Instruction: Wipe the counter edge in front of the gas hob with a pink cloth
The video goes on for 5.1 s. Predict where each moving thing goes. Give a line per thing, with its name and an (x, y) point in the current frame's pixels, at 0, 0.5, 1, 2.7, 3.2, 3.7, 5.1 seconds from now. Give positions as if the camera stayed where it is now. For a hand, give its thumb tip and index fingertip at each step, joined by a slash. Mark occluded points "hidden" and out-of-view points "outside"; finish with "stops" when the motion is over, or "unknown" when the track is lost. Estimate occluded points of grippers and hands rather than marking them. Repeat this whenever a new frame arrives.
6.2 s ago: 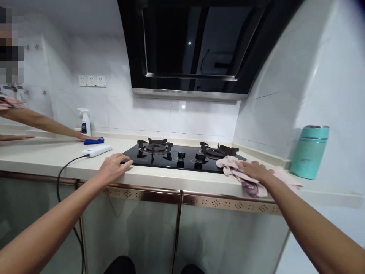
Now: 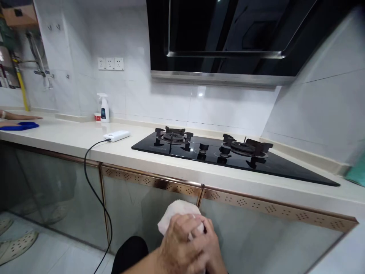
pink cloth: (179, 215) (160, 190) (182, 195) (114, 201) (120, 205) (128, 208) hidden
left hand: (201, 245)/(204, 228) (155, 199)/(157, 188) (184, 206)/(188, 202) (112, 199)/(106, 195) unknown
right hand: (193, 226)/(192, 220) (175, 186)/(167, 176) (179, 175)/(177, 161) (181, 178)/(178, 163) (180, 176)/(177, 163) stops

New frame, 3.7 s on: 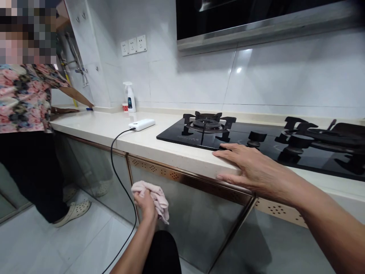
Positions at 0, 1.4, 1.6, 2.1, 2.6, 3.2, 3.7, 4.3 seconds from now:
pink cloth: (154, 198) hidden (192, 224) (217, 214) (184, 202) (170, 178) (272, 235) (130, 171)
right hand: (220, 173)/(213, 156) (220, 172)/(214, 155) (220, 171)/(214, 155) (221, 172)/(214, 155) (218, 173)/(213, 155) (218, 171)/(212, 154) (216, 167)/(212, 154) (216, 166)/(212, 156)

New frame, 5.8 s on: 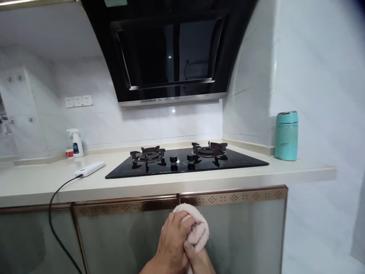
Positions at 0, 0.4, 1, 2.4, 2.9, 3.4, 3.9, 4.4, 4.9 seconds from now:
pink cloth: (192, 225) (222, 214) (198, 207) hidden (241, 172) (193, 178) (288, 172) (245, 177) (184, 182)
left hand: (188, 239)/(196, 221) (163, 175)/(162, 169) (163, 175)/(162, 178) (164, 176)/(162, 182) (163, 176)/(161, 182) (162, 177)/(160, 183) (162, 176)/(161, 182) (163, 175)/(162, 182) (151, 176)/(155, 170)
right hand: (189, 234)/(184, 222) (199, 217)/(203, 208) (192, 214)/(191, 201) unknown

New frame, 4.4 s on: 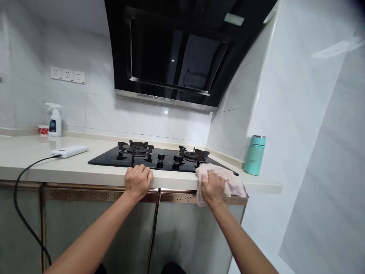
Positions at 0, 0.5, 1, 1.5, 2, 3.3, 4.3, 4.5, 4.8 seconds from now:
pink cloth: (220, 183) (169, 178) (169, 179) (150, 183) (80, 177) (146, 186) (106, 164) (134, 140) (147, 165)
left hand: (150, 170)/(147, 176) (139, 168)/(143, 164) (181, 179)/(178, 169) (162, 187)/(157, 172) (90, 173)/(91, 163) (160, 191)/(155, 172) (112, 140)/(113, 137) (132, 126)/(133, 121) (142, 172)/(145, 164)
right hand: (205, 175)/(204, 177) (145, 169)/(149, 172) (192, 157)/(190, 164) (188, 168)/(189, 170) stops

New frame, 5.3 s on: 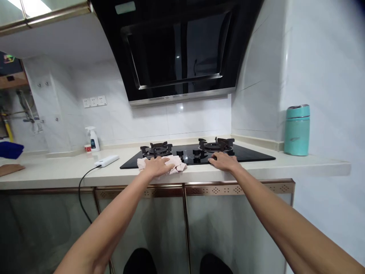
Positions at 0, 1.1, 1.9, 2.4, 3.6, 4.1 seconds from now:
pink cloth: (164, 164) (171, 171) (157, 173) (116, 178) hidden (149, 172)
left hand: (175, 166)/(170, 161) (178, 181)/(175, 166) (109, 175)/(110, 179) (101, 177)/(106, 179) (106, 173)/(109, 175) (107, 174)/(111, 175)
right hand: (210, 159)/(212, 160) (213, 159)/(212, 160) (155, 175)/(156, 164) (114, 188)/(117, 171) unknown

